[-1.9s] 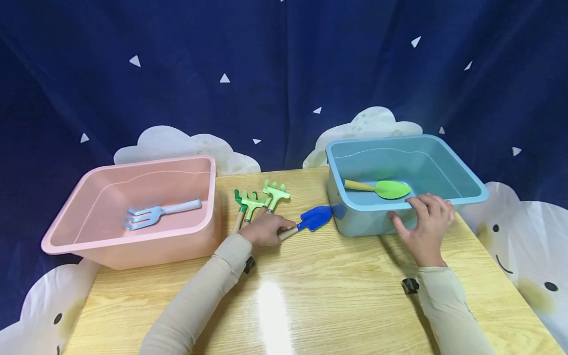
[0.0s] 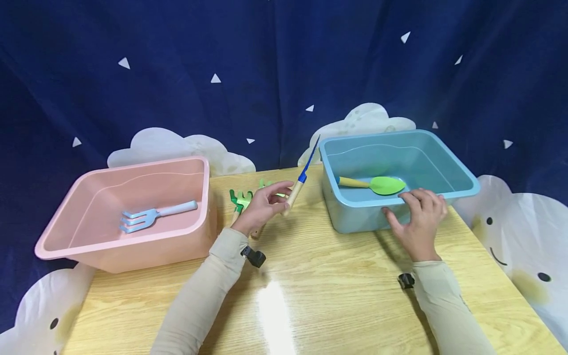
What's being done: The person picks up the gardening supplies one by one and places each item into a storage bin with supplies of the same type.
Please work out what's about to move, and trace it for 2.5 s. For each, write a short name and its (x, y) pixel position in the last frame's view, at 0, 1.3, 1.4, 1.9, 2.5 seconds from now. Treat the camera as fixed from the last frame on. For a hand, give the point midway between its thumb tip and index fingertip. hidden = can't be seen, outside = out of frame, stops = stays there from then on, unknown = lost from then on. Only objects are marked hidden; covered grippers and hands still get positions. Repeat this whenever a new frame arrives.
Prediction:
blue trowel with wooden handle: (304, 175) (322, 162) (325, 160) (335, 146) (346, 125)
left hand: (293, 194) (314, 185) (316, 183) (321, 168) (326, 146)

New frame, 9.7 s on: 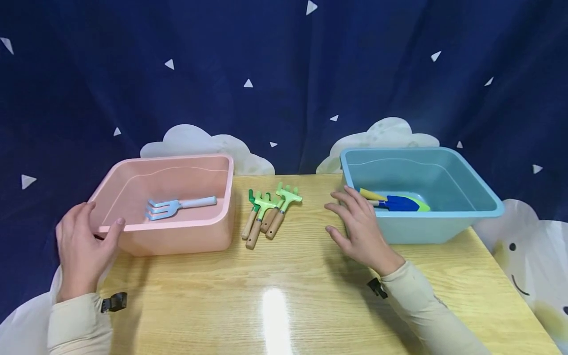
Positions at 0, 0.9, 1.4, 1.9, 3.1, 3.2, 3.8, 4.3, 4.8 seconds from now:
light green rake with wooden handle: (281, 212) (281, 212) (281, 212) (281, 212) (281, 211) (281, 211) (285, 214) (299, 215) (302, 214)
left hand: (111, 212) (162, 229) (171, 227) stops
right hand: (329, 217) (313, 226) (305, 234) (304, 232) (280, 213) (279, 213) (281, 217) (300, 217) (305, 219)

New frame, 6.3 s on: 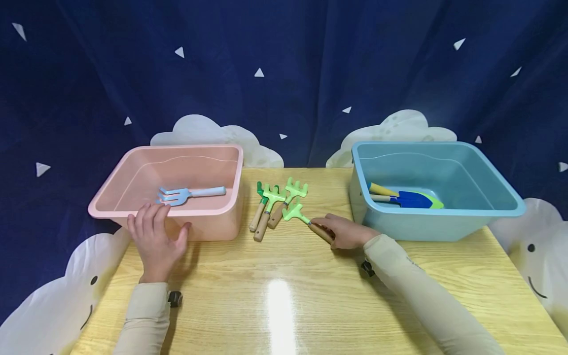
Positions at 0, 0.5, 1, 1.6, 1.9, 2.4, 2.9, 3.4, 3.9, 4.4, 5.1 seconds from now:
light green rake with wooden handle: (309, 223) (307, 224) (304, 228) (301, 228) (301, 229) (299, 232) (298, 236) (297, 238) (294, 237) (295, 237) (295, 225)
right hand: (324, 233) (323, 232) (320, 235) (317, 234) (317, 234) (314, 235) (313, 237) (312, 237) (309, 241) (309, 240) (308, 229)

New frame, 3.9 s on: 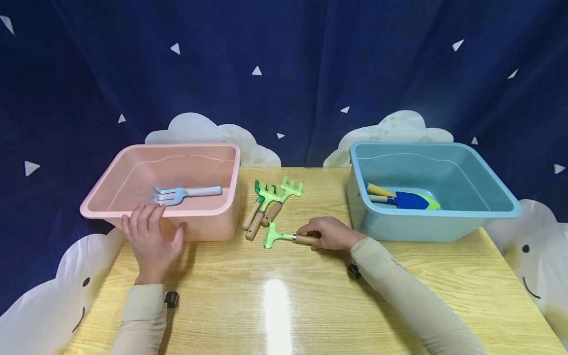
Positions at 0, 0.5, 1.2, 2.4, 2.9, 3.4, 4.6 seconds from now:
light green rake with wooden handle: (291, 238) (292, 237) (292, 225) (277, 202) (266, 192) (248, 186) (213, 159)
right hand: (306, 241) (306, 241) (305, 229) (291, 210) (280, 200) (264, 193) (233, 165)

